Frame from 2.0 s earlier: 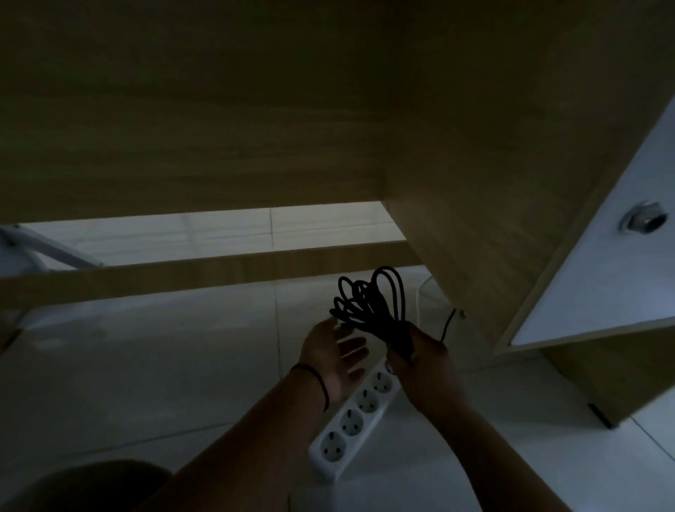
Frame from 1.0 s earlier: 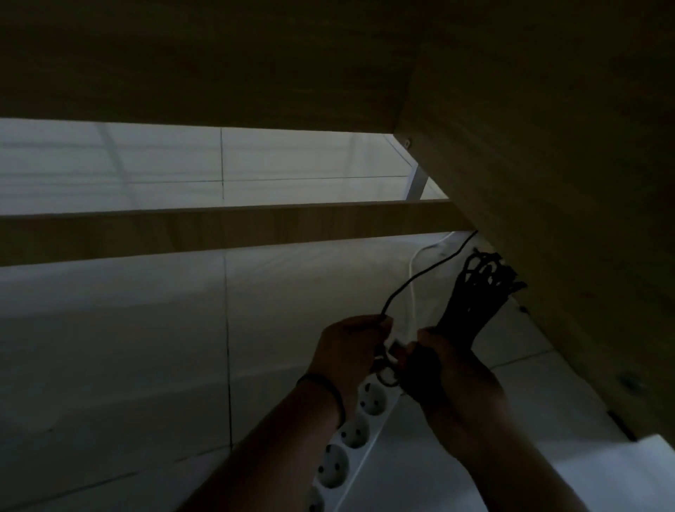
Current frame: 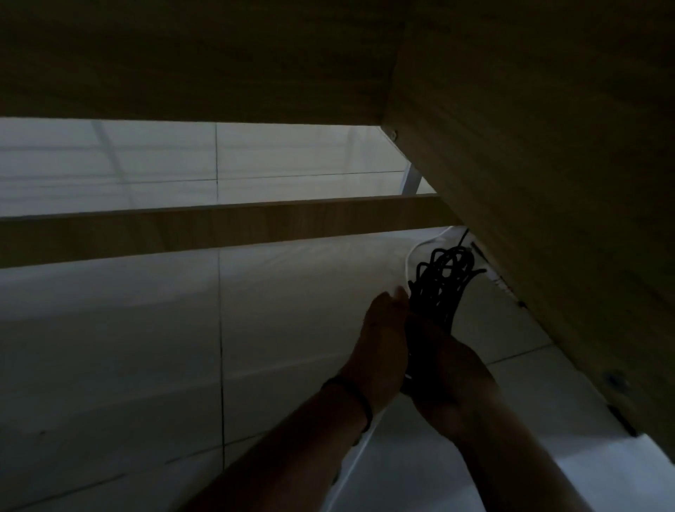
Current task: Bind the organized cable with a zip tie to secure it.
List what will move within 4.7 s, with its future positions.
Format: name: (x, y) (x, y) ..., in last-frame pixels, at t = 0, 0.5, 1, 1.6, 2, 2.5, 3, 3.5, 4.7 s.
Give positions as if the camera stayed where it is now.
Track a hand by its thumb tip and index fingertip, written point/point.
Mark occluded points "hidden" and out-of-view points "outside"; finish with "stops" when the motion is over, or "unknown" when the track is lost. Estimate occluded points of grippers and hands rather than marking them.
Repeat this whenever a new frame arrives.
coiled black cable: (432, 311) (402, 299) (377, 288) (379, 296) (400, 298) (394, 306) (382, 296) (376, 308) (379, 305)

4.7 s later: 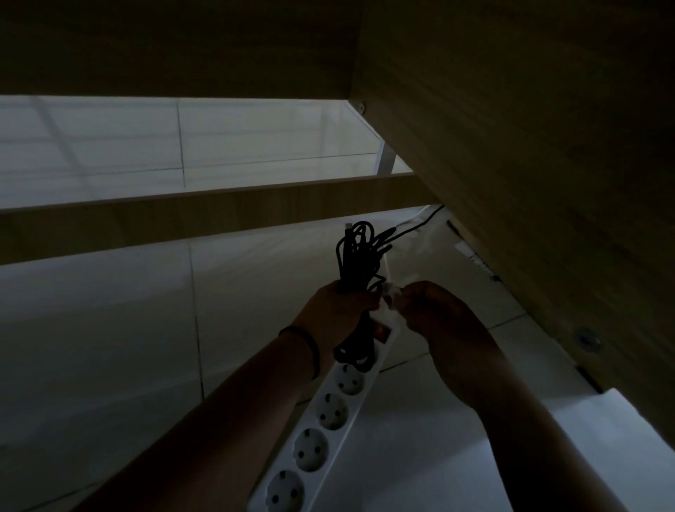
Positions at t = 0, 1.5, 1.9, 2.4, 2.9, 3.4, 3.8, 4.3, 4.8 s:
coiled black cable: (359, 287) (364, 295) (353, 287) (348, 285) (360, 296) (376, 291) (389, 289) (388, 278) (368, 288)
white cable tie: (391, 295) (400, 315) (393, 318) (384, 311) (384, 313) (383, 284) (367, 288) (376, 293) (367, 288)
left hand: (381, 295)/(377, 291) (395, 312)/(386, 316) (378, 302)/(373, 301) (371, 297)/(368, 295) (380, 321)/(372, 313) (369, 314)/(369, 303) (380, 306)/(376, 283) (377, 300)/(372, 295) (370, 293)/(364, 301)
right hand: (392, 293)/(391, 308) (403, 295)/(392, 312) (413, 312)/(415, 328) (408, 329)/(396, 313) (383, 298)/(397, 311) (382, 274)/(375, 284) (372, 284)/(368, 283) (369, 289)/(374, 298) (382, 285)/(381, 293)

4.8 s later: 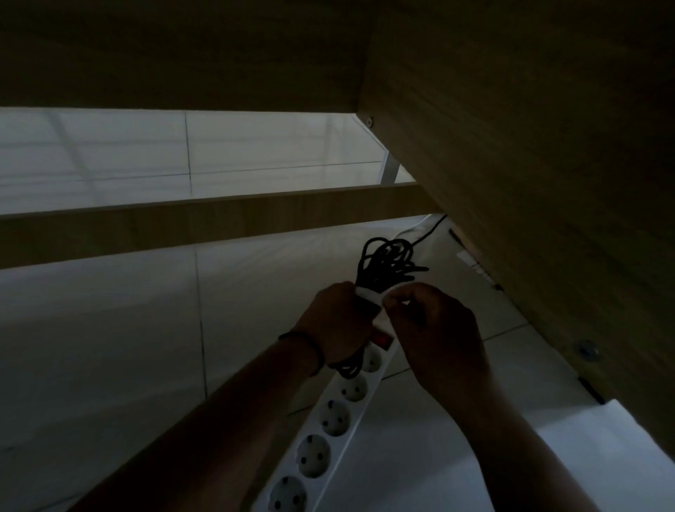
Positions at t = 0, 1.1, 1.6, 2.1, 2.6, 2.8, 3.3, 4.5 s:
coiled black cable: (371, 296) (374, 304) (380, 303) (385, 296) (374, 309) (372, 305) (374, 309) (373, 301)
left hand: (373, 300)/(367, 308) (377, 286)/(386, 310) (383, 281)/(404, 310) (394, 341)/(386, 311) (380, 320)/(384, 339) (380, 314)/(392, 326) (382, 319)/(390, 332) (382, 297)/(392, 319)
right hand: (386, 293)/(385, 301) (379, 312)/(382, 328) (384, 306)/(395, 320) (387, 309)/(397, 324) (387, 293)/(381, 306) (390, 290)/(388, 309) (397, 292)/(387, 304) (395, 288)/(391, 298)

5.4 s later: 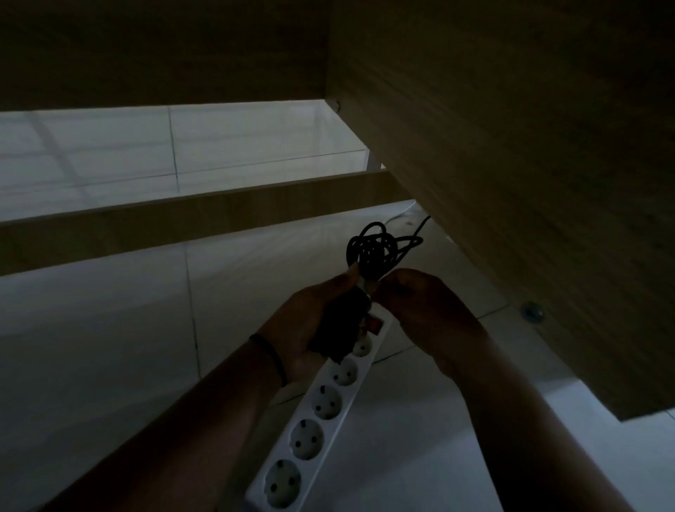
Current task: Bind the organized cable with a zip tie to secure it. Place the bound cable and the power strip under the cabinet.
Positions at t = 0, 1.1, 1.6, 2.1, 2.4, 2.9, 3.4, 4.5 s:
coiled black cable: (362, 287) (353, 294) (356, 292) (362, 269) (328, 242) (285, 184) (289, 176) (328, 223)
white cable tie: (366, 284) (358, 291) (359, 287) (352, 269) (307, 242) (262, 177) (263, 174) (329, 219)
left hand: (357, 275)/(379, 297) (348, 284)/(364, 290) (350, 283)/(370, 290) (361, 269)/(346, 268) (308, 241)/(295, 250) (250, 177)/(251, 166) (246, 177)/(250, 156) (349, 354)/(322, 331)
right hand: (371, 278)/(374, 296) (363, 285)/(361, 300) (360, 287)/(346, 289) (353, 282)/(342, 271) (341, 278)/(329, 279) (308, 236)/(309, 223) (319, 191)/(317, 180) (366, 335)/(365, 326)

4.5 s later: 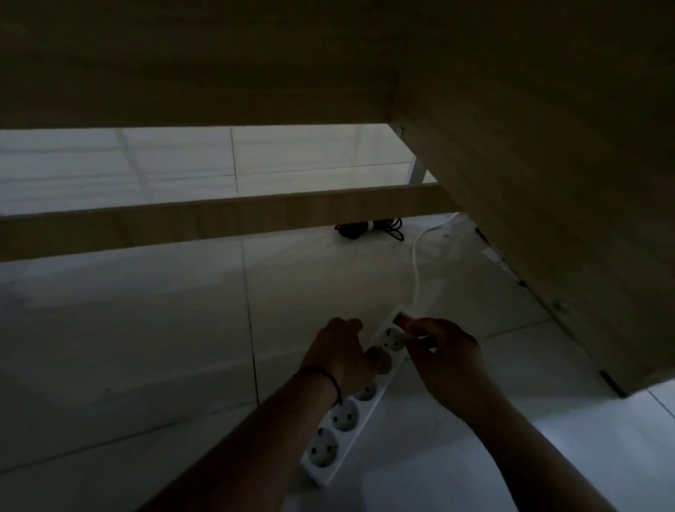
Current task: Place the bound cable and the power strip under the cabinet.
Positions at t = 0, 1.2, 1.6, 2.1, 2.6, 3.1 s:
white power strip: (361, 393) (450, 373) (566, 347) (558, 322) stops
left hand: (386, 345)/(361, 323) (442, 338)/(446, 341) (521, 357)/(528, 353) (471, 403)/(438, 364) (451, 398)/(431, 375) (452, 400)/(432, 376)
right hand: (403, 328)/(402, 321) (428, 404)/(450, 398) (558, 356)/(553, 342) (562, 347)/(572, 322) (561, 337)/(565, 317) (572, 346)/(567, 326)

